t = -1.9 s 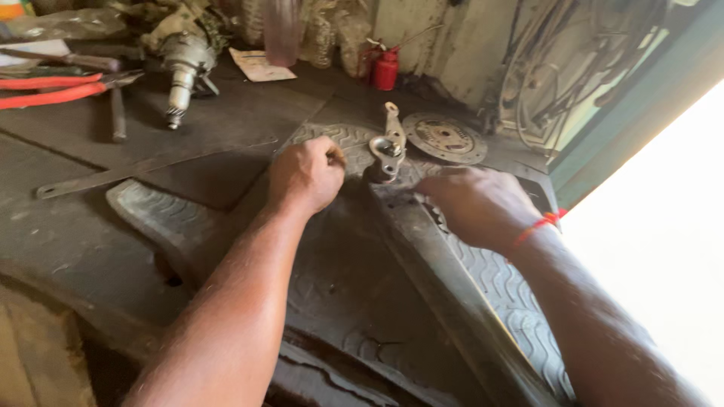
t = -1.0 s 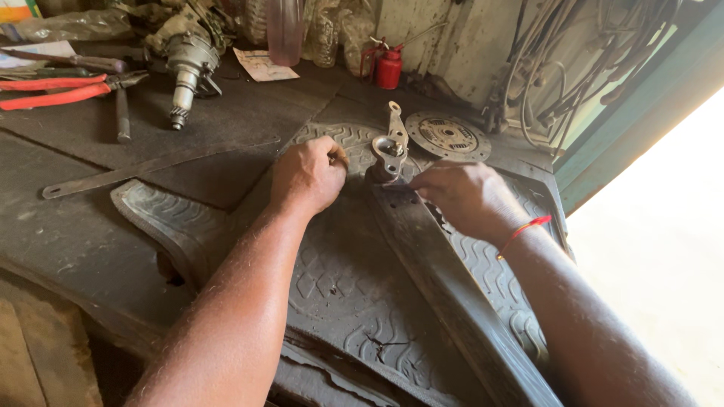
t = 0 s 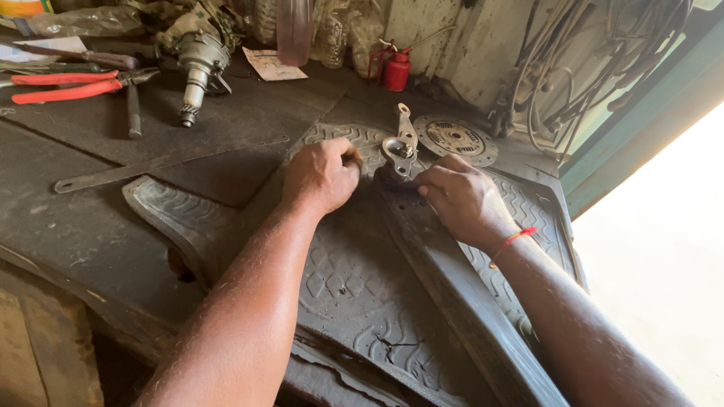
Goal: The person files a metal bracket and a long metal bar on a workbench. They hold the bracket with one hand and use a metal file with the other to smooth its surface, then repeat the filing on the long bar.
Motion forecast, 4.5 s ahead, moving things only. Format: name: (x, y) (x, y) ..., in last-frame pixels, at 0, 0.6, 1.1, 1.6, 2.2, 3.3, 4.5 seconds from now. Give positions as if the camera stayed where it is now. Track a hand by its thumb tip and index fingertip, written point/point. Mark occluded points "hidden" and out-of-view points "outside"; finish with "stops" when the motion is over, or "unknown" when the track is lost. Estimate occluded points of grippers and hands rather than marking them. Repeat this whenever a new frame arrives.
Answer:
flat metal file blade: (416, 185) (410, 186) (421, 188) (416, 197) (417, 183) (416, 190) (455, 251)
right hand: (422, 188)/(416, 182) (419, 189)/(412, 183) (429, 191)/(425, 185) (423, 199)/(420, 193) (425, 189)/(421, 182) (426, 197)/(419, 190) (468, 258)/(466, 253)

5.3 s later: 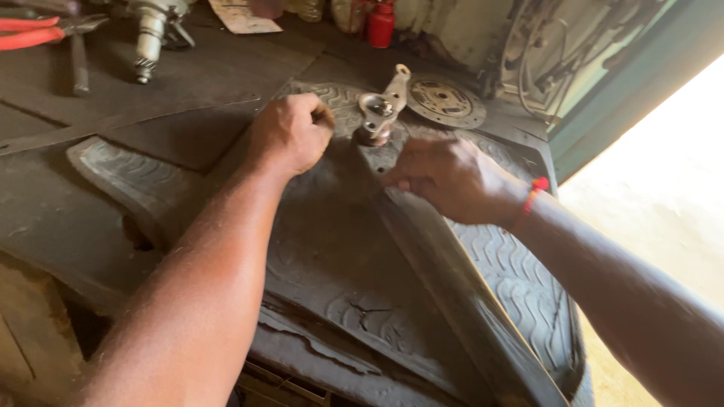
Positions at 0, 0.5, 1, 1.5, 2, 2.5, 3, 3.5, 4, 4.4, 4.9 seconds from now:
flat metal file blade: (385, 182) (448, 227) (427, 219) (424, 167) (471, 248) (401, 172) (482, 292) (411, 205) (537, 298) (437, 242) (529, 270)
right hand: (399, 189)/(386, 184) (462, 229)/(456, 226) (440, 227)/(431, 221) (439, 172)/(430, 164) (492, 258)/(485, 255) (418, 178)/(406, 168) (508, 298)/(491, 289) (428, 212)/(415, 207) (549, 308)/(538, 299) (465, 244)/(450, 243) (554, 283)/(535, 273)

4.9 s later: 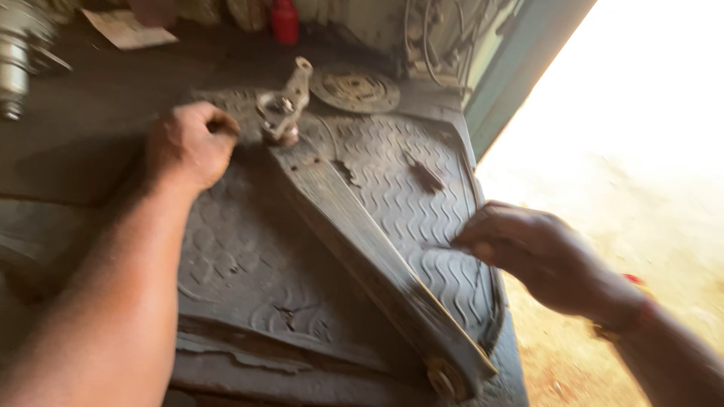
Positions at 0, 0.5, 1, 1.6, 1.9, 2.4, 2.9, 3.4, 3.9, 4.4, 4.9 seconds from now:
flat metal file blade: (450, 245) (364, 218) (433, 183) (393, 144) (402, 141) (376, 171) (350, 158) (365, 174) (349, 157) (359, 174) (341, 164)
left hand: (232, 126)/(231, 124) (234, 127)/(231, 123) (234, 125)/(233, 124) (234, 127)/(234, 125) (237, 131)/(238, 131) stops
right hand: (473, 253)/(457, 247) (388, 230)/(375, 223) (448, 194)/(431, 182) (372, 170)/(372, 160) (378, 154)/(378, 147) (350, 181)/(350, 175) (331, 171)/(337, 164) (338, 180)/(341, 176) (333, 167)/(338, 162) (330, 181)/(334, 175) (322, 172)/(330, 169)

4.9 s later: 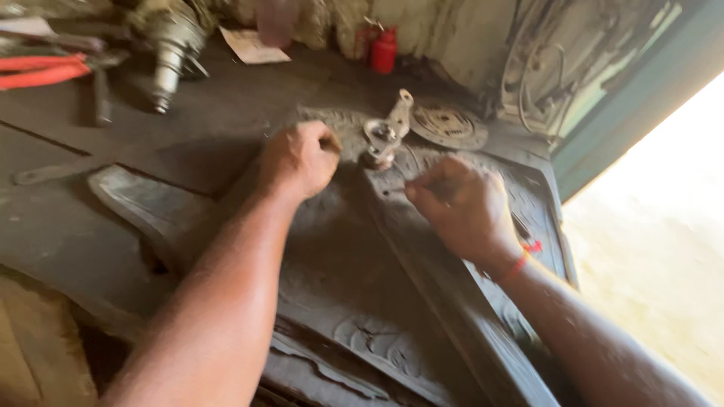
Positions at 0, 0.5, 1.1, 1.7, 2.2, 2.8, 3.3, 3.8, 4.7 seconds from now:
flat metal file blade: (436, 188) (439, 199) (437, 205) (430, 193) (431, 191) (434, 186) (446, 193) (443, 209) (445, 209)
right hand: (417, 193)/(422, 191) (408, 205)/(412, 199) (404, 209)/(405, 199) (395, 200)/(396, 188) (399, 196)/(400, 184) (403, 192)/(402, 178) (410, 197)/(409, 183) (415, 218)/(422, 209) (413, 216)/(417, 205)

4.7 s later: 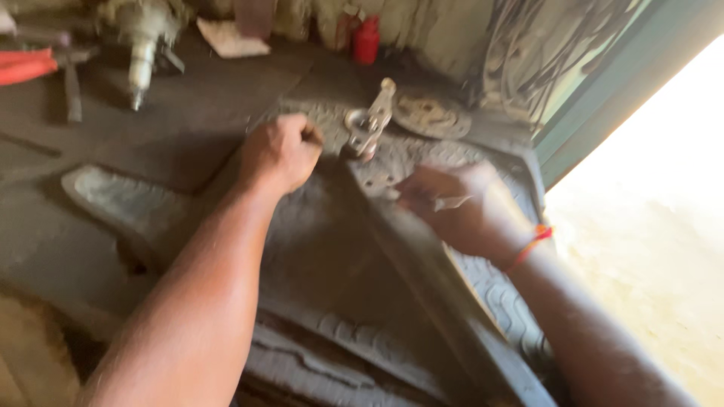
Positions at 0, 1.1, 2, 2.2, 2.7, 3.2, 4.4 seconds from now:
flat metal file blade: (432, 201) (452, 205) (437, 181) (444, 180) (443, 132) (414, 117) (420, 132)
right hand: (401, 209)/(405, 198) (420, 200)/(420, 190) (410, 191)/(410, 181) (420, 188)/(418, 176) (426, 139)/(426, 133) (389, 163)/(394, 166) (396, 161)/(414, 180)

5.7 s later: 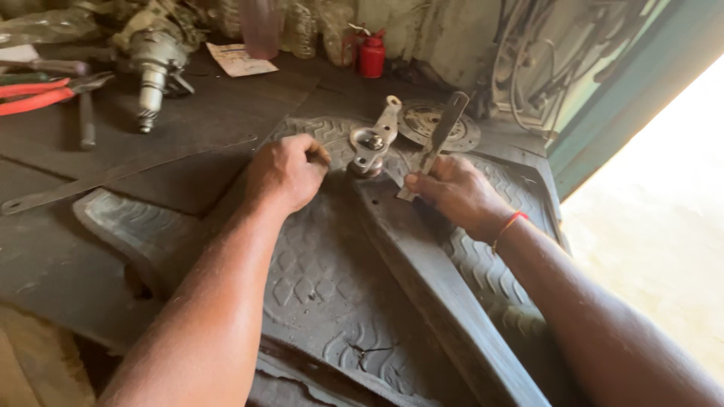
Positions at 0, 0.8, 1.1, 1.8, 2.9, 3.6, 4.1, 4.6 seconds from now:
flat metal file blade: (434, 146) (424, 142) (421, 151) (411, 138) (402, 161) (411, 145) (407, 169) (478, 121)
right hand: (410, 174)/(425, 190) (396, 182)/(410, 192) (394, 185)/(404, 196) (378, 183)/(387, 191) (388, 207)/(396, 209) (388, 206)/(398, 204) (397, 229)/(409, 225) (439, 170)/(444, 173)

